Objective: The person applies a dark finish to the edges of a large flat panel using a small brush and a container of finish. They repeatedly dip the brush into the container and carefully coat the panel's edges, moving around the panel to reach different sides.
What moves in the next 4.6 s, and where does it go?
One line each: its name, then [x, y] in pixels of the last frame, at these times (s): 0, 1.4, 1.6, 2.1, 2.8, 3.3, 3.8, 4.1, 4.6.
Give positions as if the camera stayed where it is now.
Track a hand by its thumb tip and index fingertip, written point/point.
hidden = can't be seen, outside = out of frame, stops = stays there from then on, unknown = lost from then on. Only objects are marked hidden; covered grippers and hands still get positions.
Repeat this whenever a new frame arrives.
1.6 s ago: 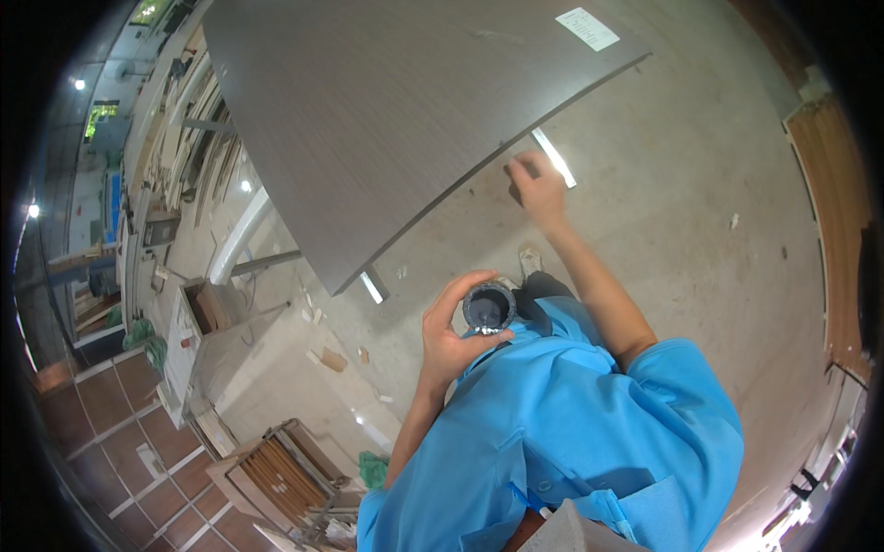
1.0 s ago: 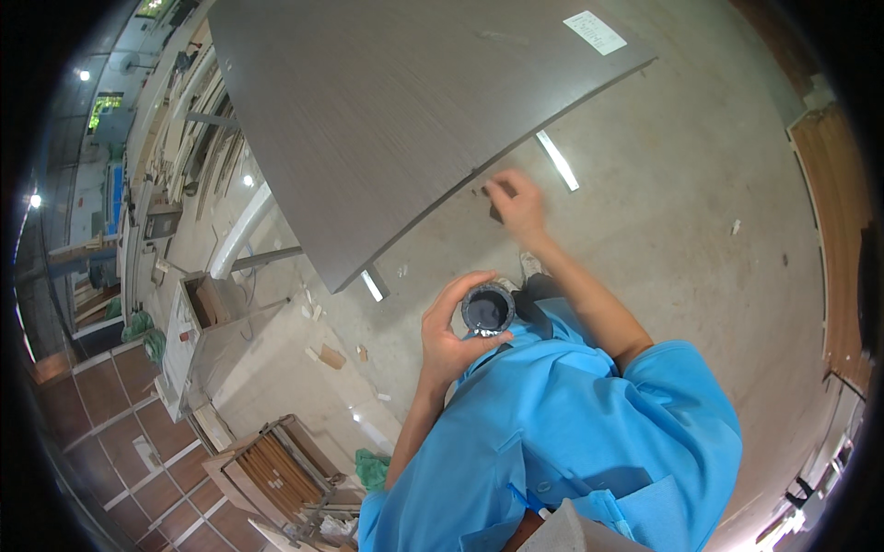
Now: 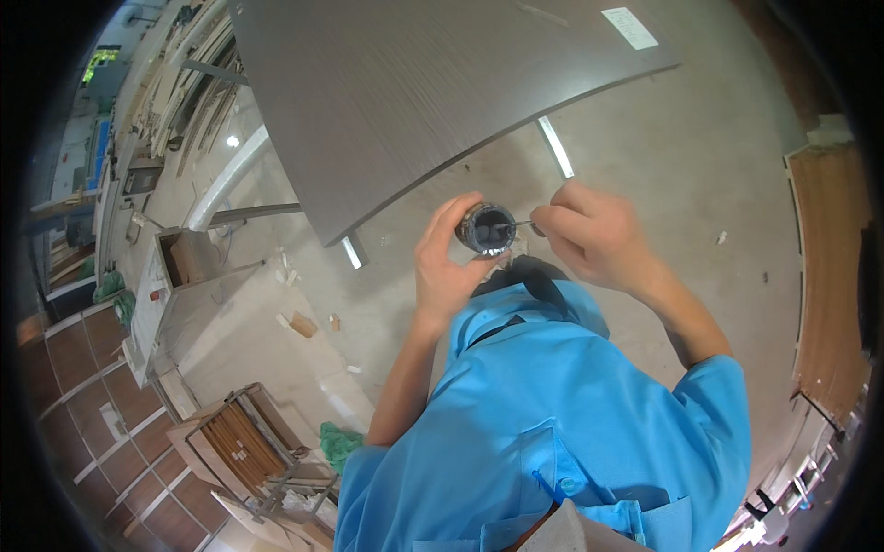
small jar of dark finish: [486, 229] [542, 226] [557, 216] [573, 212] [514, 234] [515, 236] [518, 233] [520, 229] [529, 225]
small thin brush: [519, 224] [563, 237] [581, 230] [599, 226] [521, 138] [529, 128] [526, 129] [523, 128] [567, 109]
black cloth: [539, 229] [574, 257] [590, 244] [604, 239] [535, 175] [535, 166] [534, 166] [531, 165] [565, 146]
left hand: [507, 251]/[479, 197] [544, 239]/[536, 196] [559, 230]/[550, 187] [575, 225]/[568, 183] [538, 249]/[500, 210] [539, 253]/[501, 212] [541, 249]/[503, 208] [544, 248]/[507, 206] [553, 242]/[516, 199]
right hand: [553, 227]/[543, 220] [592, 246]/[593, 238] [607, 233]/[608, 230] [620, 235]/[621, 229] [527, 147]/[528, 145] [528, 137]/[529, 135] [527, 140]/[527, 139] [531, 134]/[530, 134] [559, 121]/[557, 122]

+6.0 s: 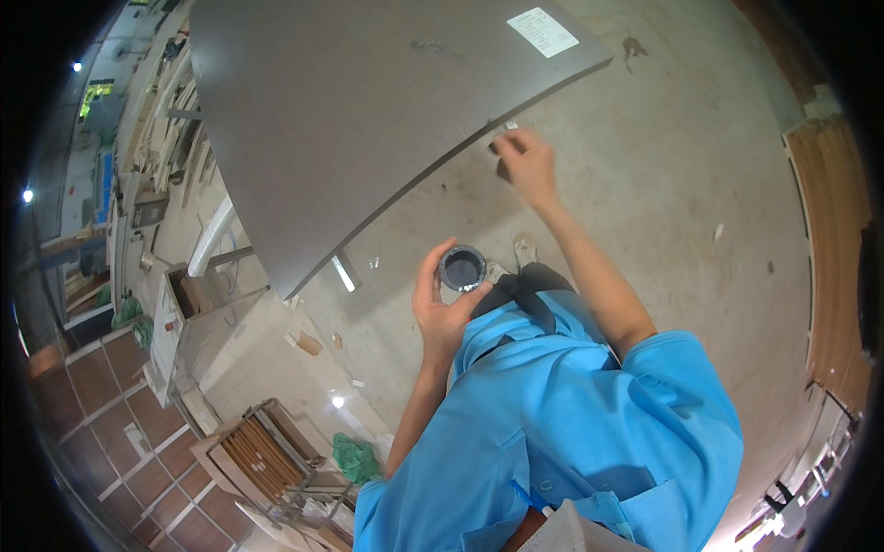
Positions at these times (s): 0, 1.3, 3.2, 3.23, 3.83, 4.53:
small jar of dark finish: [461, 268] [516, 236] [559, 212] [560, 212] [560, 217] [579, 217]
small thin brush: [493, 131] [533, 112] [564, 83] [573, 83] [591, 79] [591, 87]
black cloth: [503, 167] [544, 144] [576, 120] [581, 115] [597, 112] [604, 135]
left hand: [488, 286]/[450, 242] [543, 257]/[503, 206] [586, 231]/[546, 181] [587, 231]/[547, 180] [590, 233]/[548, 186] [596, 242]/[571, 188]
right hand: [498, 141]/[500, 140] [534, 124]/[535, 123] [579, 92]/[579, 91] [582, 90]/[581, 90] [595, 85]/[594, 84] [594, 105]/[588, 108]

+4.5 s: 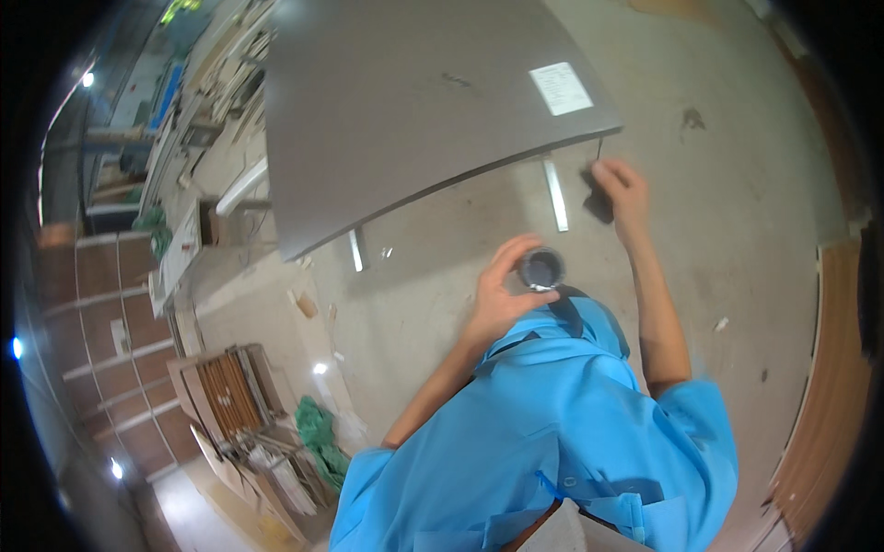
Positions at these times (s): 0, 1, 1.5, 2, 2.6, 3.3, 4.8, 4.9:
small jar of dark finish: [540, 269] [500, 286] [487, 289] [490, 283] [486, 294] [361, 352] [258, 302] [255, 302]
small thin brush: [599, 149] [489, 236] [483, 240] [484, 229] [473, 243] [338, 318] [255, 269] [253, 270]
black cloth: [598, 199] [612, 138] [431, 154] [652, 110] [577, 116] [382, 192] [323, 239] [334, 259]
left hand: [550, 296]/[540, 241] [519, 312]/[503, 259] [511, 316]/[491, 257] [513, 313]/[495, 253] [504, 323]/[484, 266] [381, 367]/[350, 334] [264, 318]/[260, 285] [261, 320]/[257, 285]
right hand: [595, 168]/[591, 169] [617, 104]/[618, 111] [429, 129]/[420, 110] [650, 112]/[649, 106] [596, 145]/[575, 121] [383, 212]/[352, 205] [322, 267]/[309, 258] [335, 280]/[326, 275]

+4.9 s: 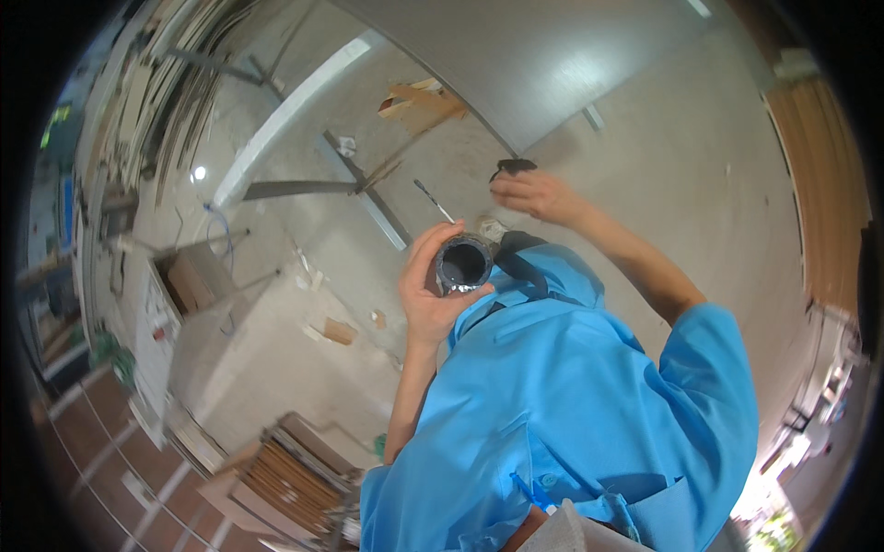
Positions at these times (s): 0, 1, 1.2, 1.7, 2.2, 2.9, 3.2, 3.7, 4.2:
small jar of dark finish: [463, 264] [480, 278] [476, 284] [478, 288] [478, 287] [475, 290] [468, 293] [425, 301] [365, 288]
small thin brush: [435, 201] [503, 204] [524, 166] [520, 146] [517, 149] [529, 145] [460, 169] [485, 184] [424, 186]
black cloth: [514, 168] [519, 250] [555, 187] hidden hidden [558, 172] [520, 135] [553, 157] [447, 206]
left hand: [497, 287]/[457, 227] [485, 309]/[492, 254] [484, 316]/[487, 258] [486, 318]/[489, 264] [488, 320]/[485, 262] [485, 321]/[482, 264] [477, 323]/[474, 268] [444, 325]/[430, 275] [389, 312]/[362, 266]
right hand: [522, 199]/[504, 198] [510, 223]/[505, 214] [541, 176]/[539, 168] [536, 153]/[534, 148] [537, 157]/[536, 154] [548, 156]/[546, 150] [490, 166]/[483, 161] [504, 181]/[501, 174] [425, 174]/[426, 175]

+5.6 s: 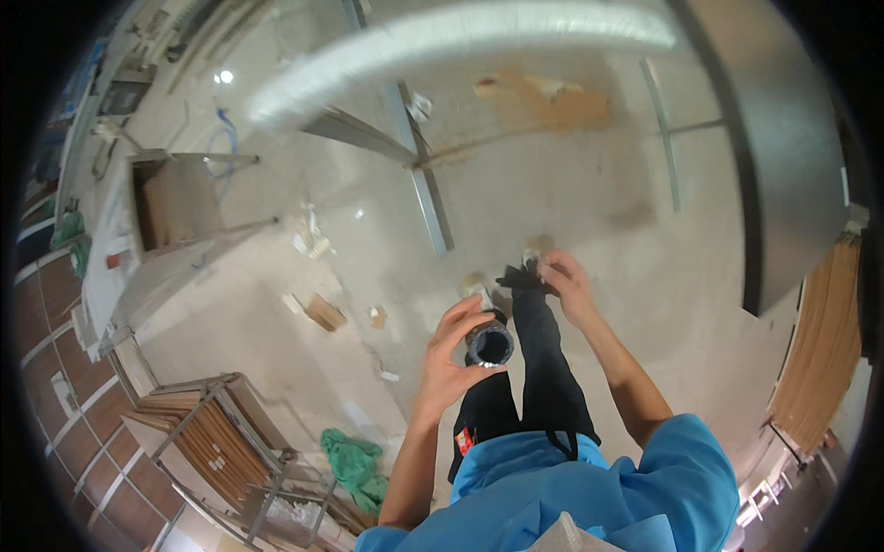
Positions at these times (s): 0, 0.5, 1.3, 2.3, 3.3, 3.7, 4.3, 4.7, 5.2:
small jar of dark finish: [488, 345] [526, 364] [482, 37] [414, 58] [489, 54] [485, 57] [481, 51] stops
small thin brush: [537, 266] [570, 218] outside [410, 57] [696, 147] [702, 156] [707, 183] [712, 251] [719, 271]
black cloth: [521, 277] [525, 272] [798, 134] [421, 113] [674, 167] [682, 174] [687, 204] [694, 270] [694, 286]
left hand: [503, 368]/[491, 320] [535, 416]/[553, 322] [477, 107]/outside [388, 107]/[463, 18] [476, 96]/[530, 46] [471, 98]/[527, 47] [467, 97]/[525, 43] stops
right hand: [542, 269]/[541, 268] [579, 226]/[567, 223] [619, 78]/[627, 34] [415, 113]/[434, 91] [685, 145]/[684, 154] [695, 153]/[692, 162] [704, 194]/[704, 201] [713, 255]/[707, 257] [713, 271]/[705, 275]

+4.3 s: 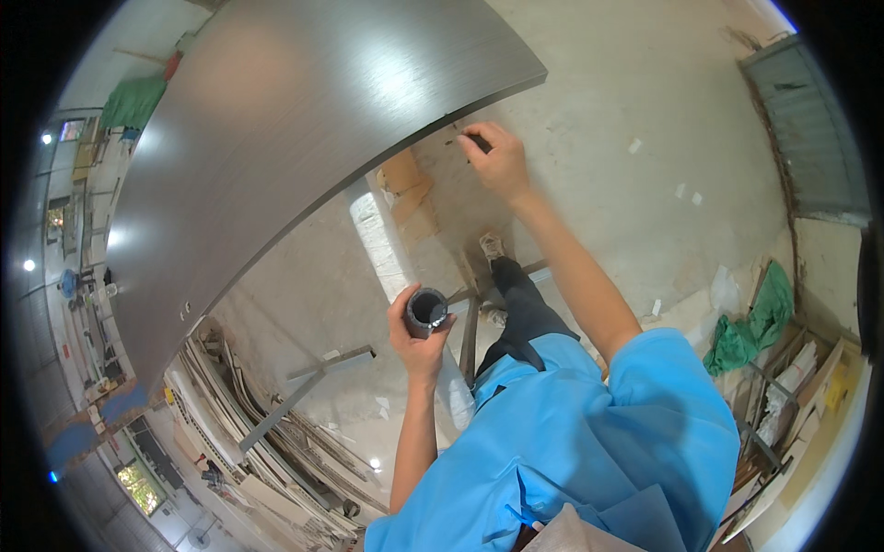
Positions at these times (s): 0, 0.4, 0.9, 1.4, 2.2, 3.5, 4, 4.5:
small jar of dark finish: [425, 312] [425, 313] [423, 313] [426, 315] [385, 366] [367, 437] [355, 463] [313, 423]
small thin brush: [456, 128] [505, 108] [518, 96] [537, 87] [548, 34] [470, 243] [349, 298] [381, 188]
black cloth: [479, 144] [525, 123] [537, 119] [548, 119] [561, 60] [478, 284] [426, 327] [399, 212]
left hand: [455, 314]/[413, 288] [454, 317]/[412, 289] [453, 317]/[411, 290] [455, 321]/[410, 292] [415, 361]/[364, 347] [390, 441]/[351, 430] [374, 464]/[342, 453] [334, 426]/[299, 408]
right hand: [466, 131]/[470, 127] [508, 109]/[510, 110] [521, 106]/[525, 107] [535, 100]/[537, 102] [540, 44]/[547, 43] [471, 229]/[474, 226] [358, 309]/[360, 298] [382, 205]/[391, 198]

